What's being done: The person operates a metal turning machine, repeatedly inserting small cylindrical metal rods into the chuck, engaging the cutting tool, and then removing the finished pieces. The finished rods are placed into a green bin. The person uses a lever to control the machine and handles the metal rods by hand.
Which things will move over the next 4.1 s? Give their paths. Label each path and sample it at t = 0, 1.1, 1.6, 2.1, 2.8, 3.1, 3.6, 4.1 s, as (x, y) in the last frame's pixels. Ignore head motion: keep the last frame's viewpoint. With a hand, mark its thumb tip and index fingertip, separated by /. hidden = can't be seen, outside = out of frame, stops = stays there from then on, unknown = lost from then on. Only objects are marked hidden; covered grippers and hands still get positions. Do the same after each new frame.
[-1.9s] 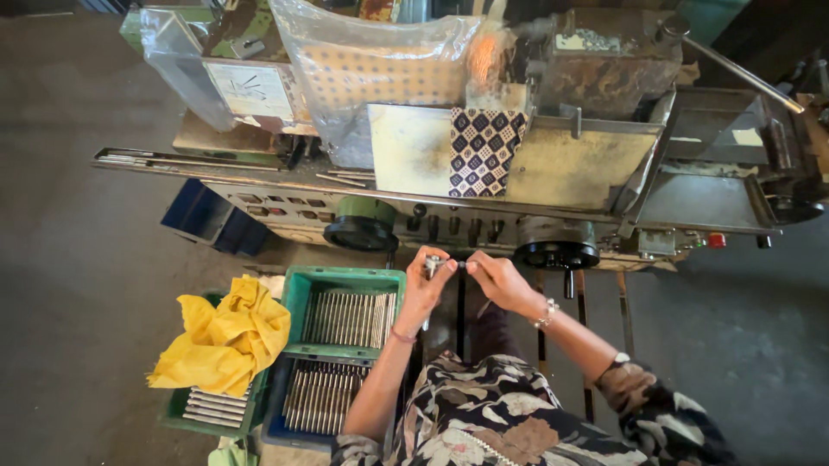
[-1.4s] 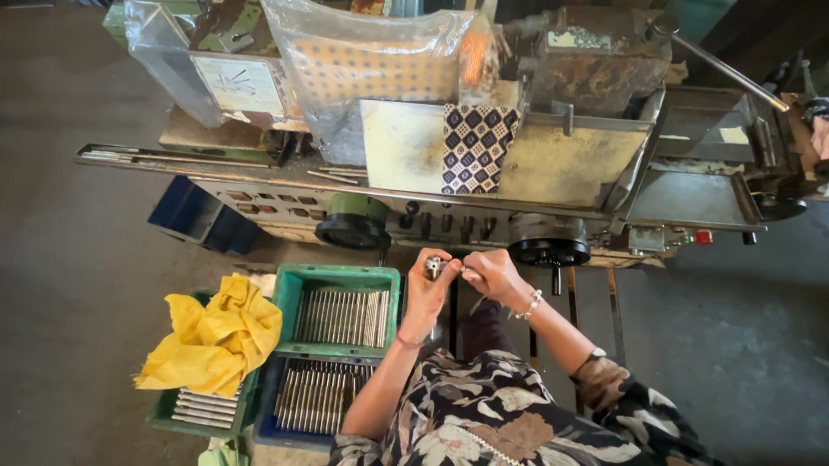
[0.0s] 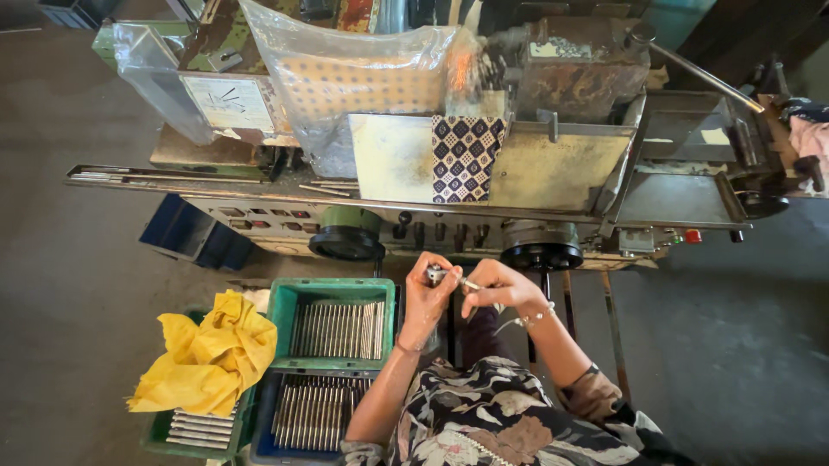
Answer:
ring-shaped metal driving clamp: (439, 274) (430, 194) (491, 48) (479, 63) (478, 62) (478, 54) (466, 10) (453, 28)
ring-shaped metal driving clamp: hidden hidden hidden hidden (434, 32) (434, 32) (450, 17) (456, 33)
small steel rod: (434, 276) hidden hidden hidden (486, 94) (488, 90) (486, 33) (469, 51)
small steel rod: hidden hidden hidden hidden (462, 37) (461, 41) (475, 30) (479, 47)
left hand: (459, 269)/(451, 271) (444, 201)/(430, 194) (479, 22)/(479, 30) (463, 29)/(450, 36) (459, 28)/(458, 26) (463, 30)/(452, 28) (483, 16)/(464, 15) (475, 28)/(455, 30)
right hand: (473, 304)/(469, 313) (656, 112)/(651, 122) (749, 67)/(755, 92) (757, 79)/(749, 105) (758, 85)/(751, 104) (749, 98)/(746, 118) (767, 82)/(759, 100) (770, 81)/(762, 101)

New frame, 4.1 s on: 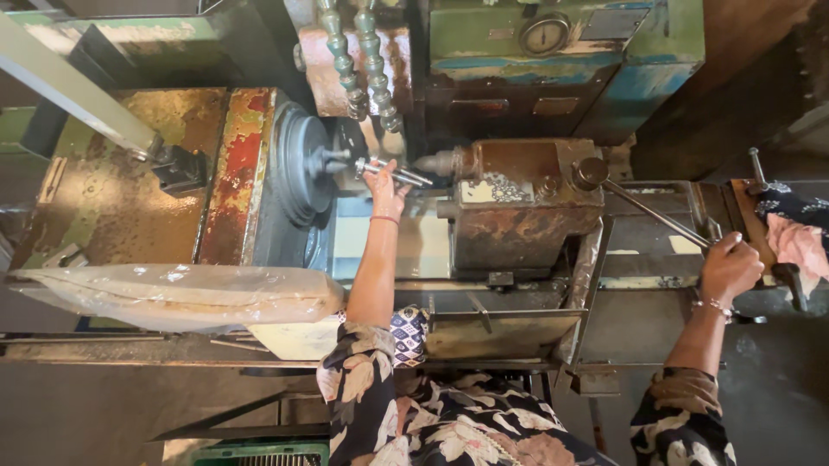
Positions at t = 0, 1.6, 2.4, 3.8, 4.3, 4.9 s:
ring-shaped metal driving clamp: (365, 164) hidden (345, 171) hidden hidden hidden
ring-shaped metal driving clamp: (373, 162) (337, 160) (271, 464) outside outside outside
small steel rod: (403, 173) (376, 179) outside outside outside outside
left hand: (394, 155)/(374, 153) (377, 168)/(370, 166) (285, 454)/(268, 465) outside outside outside
right hand: (739, 231)/(731, 246) (626, 371)/(629, 383) (418, 404)/(413, 393) outside outside outside

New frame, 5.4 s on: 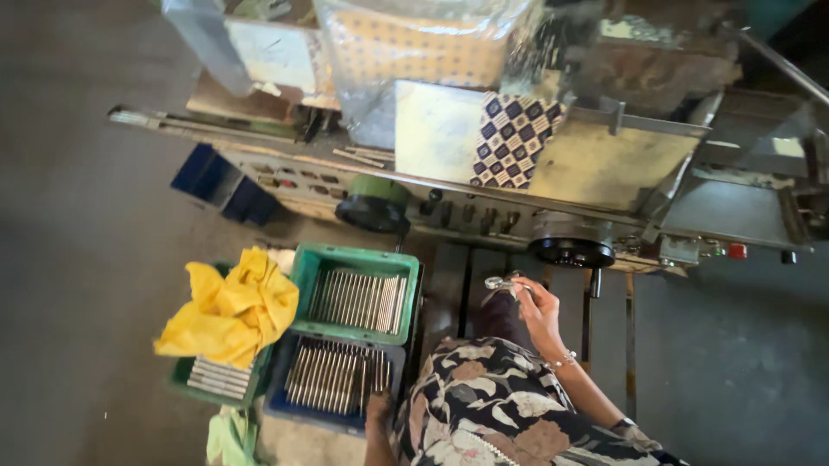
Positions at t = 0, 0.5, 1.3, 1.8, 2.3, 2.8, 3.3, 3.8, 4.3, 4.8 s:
ring-shaped metal driving clamp: (497, 283) (502, 289) (459, 255) (462, 257) (461, 288) (447, 269) (465, 270) (464, 271) (458, 269) (457, 285)
small steel rod: hidden (376, 377) (449, 268) (452, 268) (457, 293) (435, 317) (459, 275) (457, 314) (447, 321) (444, 332)
left hand: (392, 374)/(392, 383) (396, 362)/(408, 371) (451, 275)/(446, 255) (469, 267)/(456, 245) (478, 302)/(465, 279) (464, 270)/(457, 276) (489, 270)/(479, 272) (479, 267)/(471, 271) (478, 266)/(470, 275) (461, 281)/(457, 291)
right hand: (517, 287)/(513, 281) (519, 294)/(516, 287) (483, 263)/(478, 255) (482, 272)/(482, 263) (483, 269)/(486, 285) (469, 286)/(483, 276) (490, 284)/(502, 277) (495, 316)/(506, 308) (490, 303)/(491, 313) (469, 300)/(485, 303)

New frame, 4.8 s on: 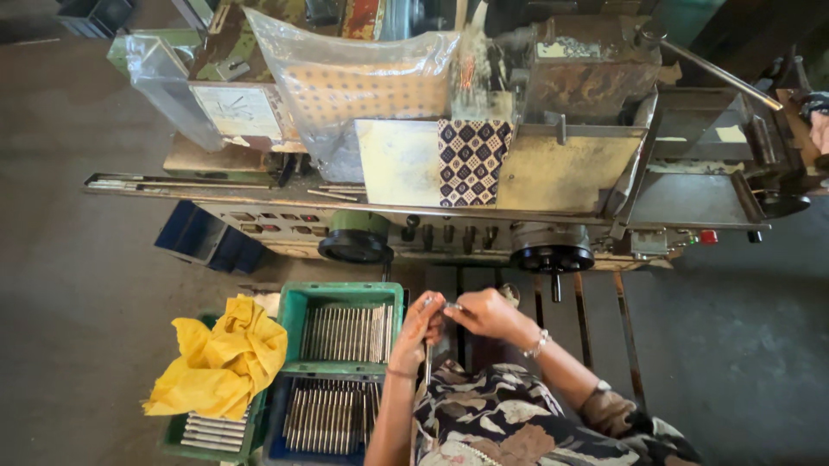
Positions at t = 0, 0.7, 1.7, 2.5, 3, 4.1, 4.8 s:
long steel tailstock lever: (719, 73) (719, 73) (719, 73) (705, 85) (711, 70) (709, 69) (714, 57)
ring-shaped metal driving clamp: hidden hidden hidden (444, 36) (463, 20) (440, 43) (459, 10)
ring-shaped metal driving clamp: (435, 302) (465, 260) (522, 32) (482, 57) (482, 18) (449, 31) (445, 34)
small steel rod: (429, 349) (451, 309) (512, 91) (492, 91) (495, 45) (470, 43) (471, 41)
left hand: (439, 297)/(437, 307) (473, 259)/(471, 265) (520, 30)/(519, 40) (469, 26)/(463, 24) (489, 14)/(475, 17) (465, 26)/(444, 32) (484, 18)/(480, 25)
right hand: (448, 314)/(464, 315) (486, 281)/(488, 297) (705, 60)/(706, 72) (765, 88)/(760, 114) (782, 72)/(775, 93) (764, 93)/(762, 116) (663, 232)/(660, 240)

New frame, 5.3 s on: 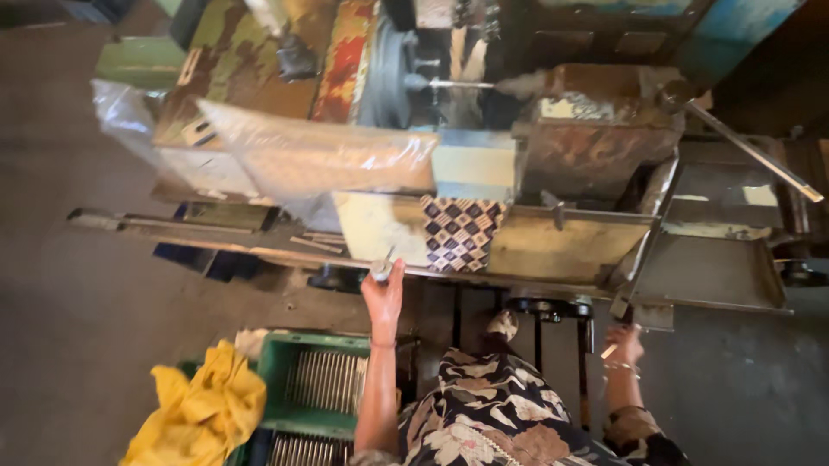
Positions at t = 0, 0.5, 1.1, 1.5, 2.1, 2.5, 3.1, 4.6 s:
ring-shaped metal driving clamp: (381, 269) (302, 378) (327, 383) (319, 408) (303, 412) (311, 381) (439, 373) (414, 371)
small steel rod: (380, 276) (302, 385) (324, 386) (315, 413) (301, 414) (315, 396) (356, 392) hidden
left hand: (402, 260)/(399, 270) (317, 366)/(307, 374) (335, 364)/(340, 382) (325, 391)/(325, 412) (307, 382)/(309, 410) (318, 384)/(327, 384) (358, 408)/(359, 396) (390, 387)/(388, 366)
right hand: (635, 310)/(616, 316) (596, 306)/(576, 304) (372, 365)/(374, 376) (345, 377)/(347, 386) (320, 394)/(315, 390) (332, 373)/(328, 366) (459, 378)/(457, 367) (434, 381)/(431, 371)

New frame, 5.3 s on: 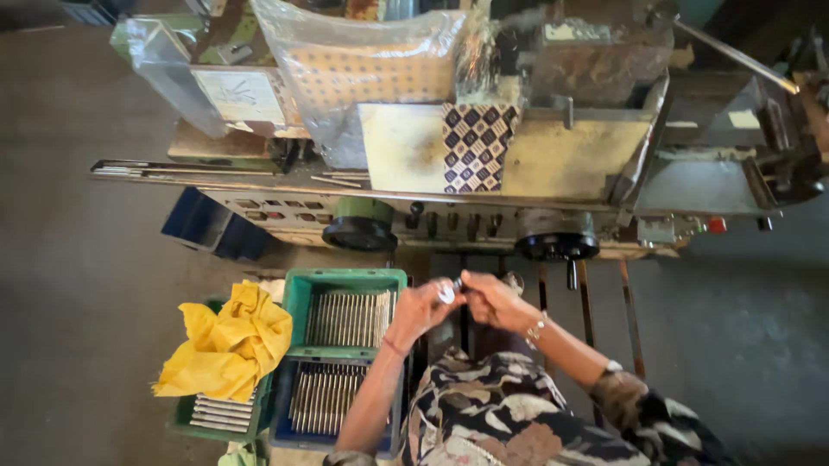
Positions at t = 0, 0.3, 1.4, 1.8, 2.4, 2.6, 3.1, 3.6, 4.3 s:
ring-shaped metal driving clamp: (448, 290) (449, 283) (440, 264) (451, 276) (451, 278) (452, 279) (457, 262) (419, 229) (497, 47)
small steel rod: (444, 295) (447, 289) (440, 312) (445, 280) (444, 280) (446, 281) (451, 265) (482, 170) (513, 76)
left hand: (464, 303)/(450, 285) (467, 287)/(451, 275) (453, 262)/(451, 266) (472, 271)/(460, 269) (472, 272)/(459, 269) (473, 274)/(460, 273) (473, 255)/(464, 257) (434, 233)/(421, 227) (485, 5)/(477, 18)
right hand: (467, 274)/(476, 291) (470, 260)/(471, 276) (464, 269)/(469, 262) (479, 284)/(486, 278) (487, 322)/(483, 321) (492, 316)/(491, 320) (488, 289)/(488, 299) (548, 187)/(566, 198) (774, 41)/(780, 66)

